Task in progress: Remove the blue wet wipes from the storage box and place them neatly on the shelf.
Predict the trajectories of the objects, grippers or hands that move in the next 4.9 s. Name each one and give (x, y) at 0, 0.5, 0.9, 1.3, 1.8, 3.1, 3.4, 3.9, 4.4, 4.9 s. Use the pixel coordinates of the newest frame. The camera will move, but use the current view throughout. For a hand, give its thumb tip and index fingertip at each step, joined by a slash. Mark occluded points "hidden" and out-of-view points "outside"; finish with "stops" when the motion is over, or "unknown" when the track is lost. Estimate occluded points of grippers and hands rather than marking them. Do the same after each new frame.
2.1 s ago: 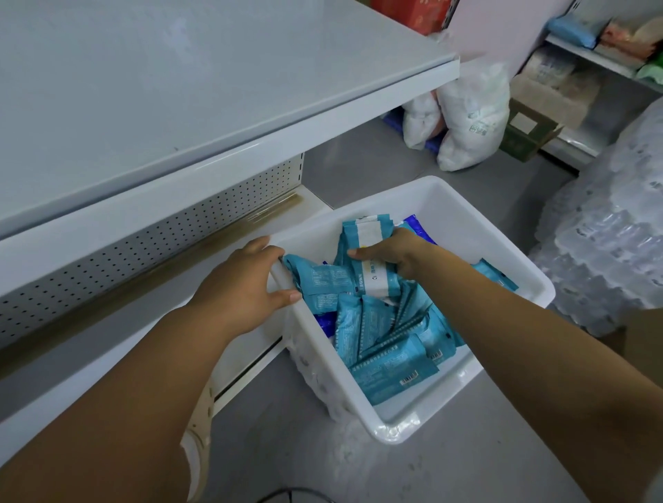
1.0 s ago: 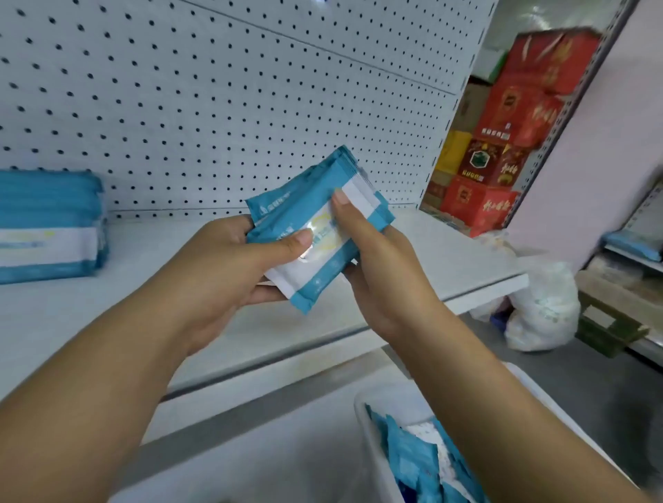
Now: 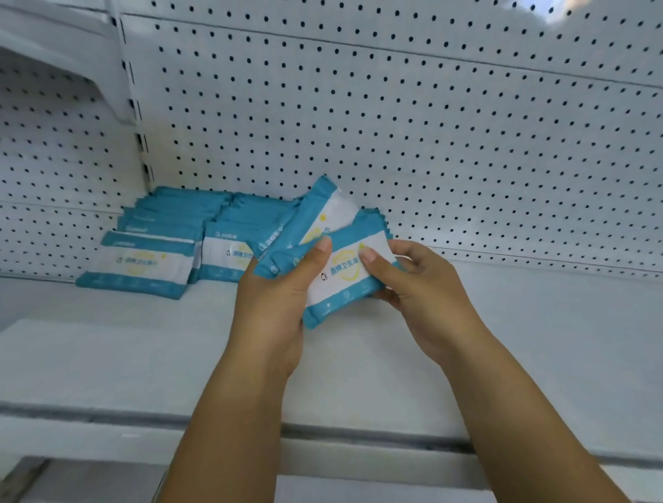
teal wet wipes pack: (343, 268) (367, 265) (358, 270) (346, 268) (350, 273) stops
teal wet wipes pack: (316, 220) (305, 251) (257, 255) (260, 256) (295, 267) (240, 258) stops
teal wet wipes pack: (278, 239) (265, 251) (205, 258) (202, 257) (235, 252) (88, 249) (115, 250) (176, 254) (130, 270) (143, 263)
left hand: (329, 245)/(315, 224) (299, 241)/(286, 241) (240, 241)/(221, 246) (241, 240)/(225, 244) (251, 219)/(280, 260) (79, 256)/(100, 263) (100, 251)/(126, 257) (116, 233)/(161, 244) (127, 264)/(123, 260) (152, 274)/(117, 258)
right hand: (367, 254)/(376, 247) (382, 261)/(383, 252) (358, 279)/(379, 262) (345, 278)/(386, 252) (359, 231)/(371, 225) (243, 255)/(258, 232) (240, 241)/(266, 215) (238, 206)/(230, 243) (189, 271)/(208, 279) (232, 270)/(248, 217)

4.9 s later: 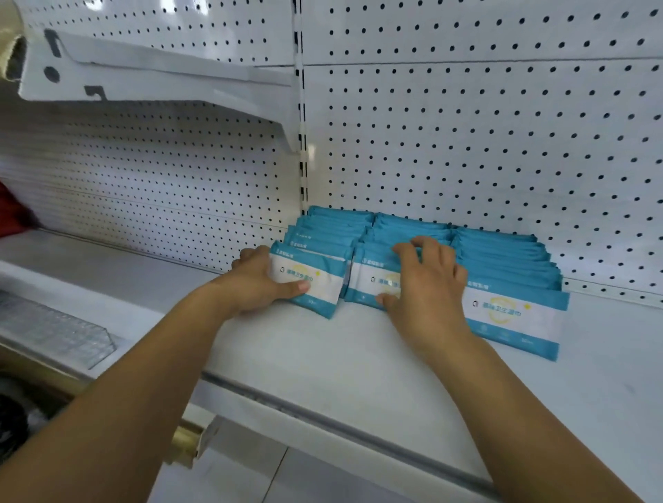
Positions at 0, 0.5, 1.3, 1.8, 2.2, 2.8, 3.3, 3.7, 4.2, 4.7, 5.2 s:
teal wet wipes pack: (308, 278) (313, 266) (318, 269) stops
left hand: (311, 287)/(282, 268) (314, 273)/(287, 236) (350, 280)/(326, 238) outside/(625, 310) outside outside outside outside outside unknown
right hand: (378, 292)/(397, 242) (379, 288)/(396, 242) (458, 285)/(485, 250) outside outside outside outside outside outside unknown

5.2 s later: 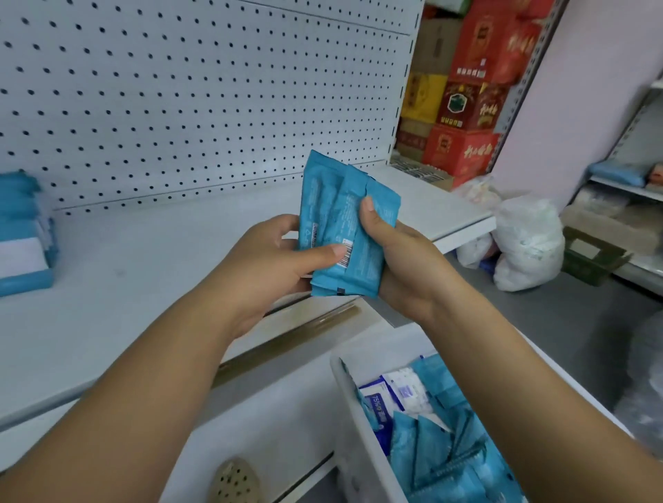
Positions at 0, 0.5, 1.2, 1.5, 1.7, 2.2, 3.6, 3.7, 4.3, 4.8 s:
teal wet wipes pack: (357, 236) (91, 212) outside outside outside outside outside outside outside outside
teal wet wipes pack: (329, 213) (32, 202) outside outside outside outside outside outside outside outside
teal wet wipes pack: (315, 197) outside outside outside outside outside outside outside outside outside
left hand: (345, 254)/(334, 232) (67, 210)/(68, 195) outside outside outside outside outside outside outside outside
right hand: (363, 202)/(335, 214) (105, 172)/(88, 189) outside/(24, 208) outside outside outside outside outside outside outside

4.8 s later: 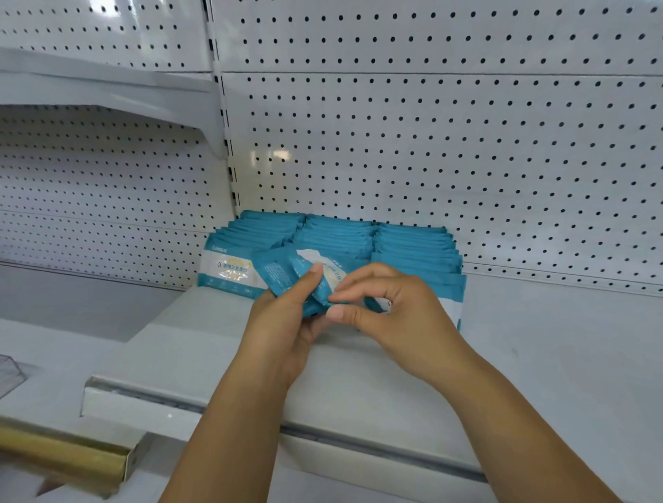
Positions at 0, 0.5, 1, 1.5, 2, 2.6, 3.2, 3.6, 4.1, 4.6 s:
teal wet wipes pack: (326, 276) (347, 279) (320, 284) (314, 287) (316, 296) stops
teal wet wipes pack: (280, 274) (286, 260) (199, 278) (221, 278) (261, 272) (324, 260) (303, 278) (248, 270) (218, 273) (225, 273)
left hand: (319, 266)/(324, 263) (326, 264)/(327, 250) (228, 273)/(219, 272) (234, 268)/(235, 270) (230, 251)/(270, 255) (304, 260)/(304, 256) (273, 264)/(272, 263) (210, 259)/(200, 265) (184, 306)/(160, 313) (185, 299)/(160, 301)
right hand: (330, 312)/(331, 299) (362, 280)/(365, 267) (338, 281)/(339, 264) (323, 280)/(332, 261) (266, 321)/(273, 267) (368, 243)/(359, 248) (356, 268)/(350, 256) (263, 268)/(273, 261) (226, 274)/(245, 260) (250, 271)/(264, 249)

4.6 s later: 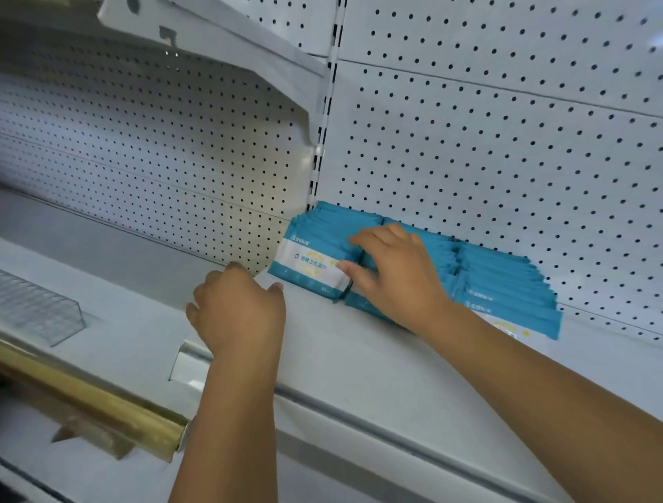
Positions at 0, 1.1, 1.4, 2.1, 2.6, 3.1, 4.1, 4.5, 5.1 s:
left hand: (273, 280)/(245, 277) outside unknown
right hand: (343, 265)/(354, 244) outside outside unknown

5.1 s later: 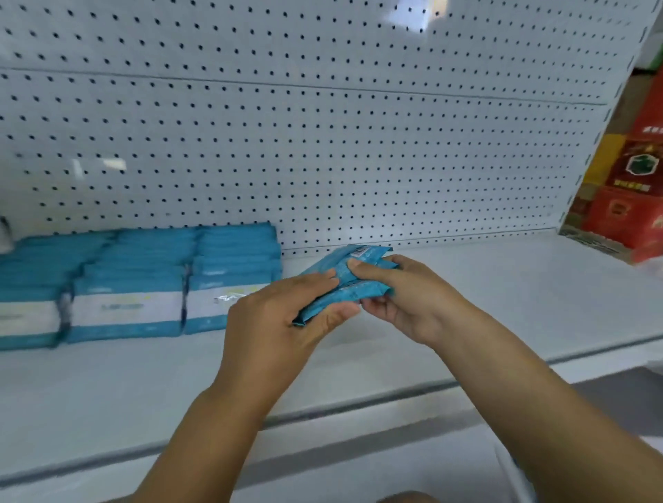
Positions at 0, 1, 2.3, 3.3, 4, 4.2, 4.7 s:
teal wet wipes pack: (347, 292) (230, 285) (248, 313) (217, 311) (219, 300) stops
teal wet wipes pack: (347, 275) (255, 303) (250, 352) (68, 303) (108, 305) (122, 309) (142, 319)
teal wet wipes pack: (340, 261) (260, 316) (257, 360) (57, 287) (82, 290) (49, 320) outside
left hand: (356, 305)/(344, 272) (220, 256)/(218, 263) (240, 307)/(229, 290) (79, 298)/(21, 305) (108, 306)/(61, 292) (109, 306)/(69, 292) outside
right hand: (351, 264)/(354, 267) (279, 262)/(294, 256) (278, 286)/(282, 287) (241, 297)/(249, 284) (193, 280)/(207, 268) (154, 298)/(175, 277) (161, 313)/(187, 292)

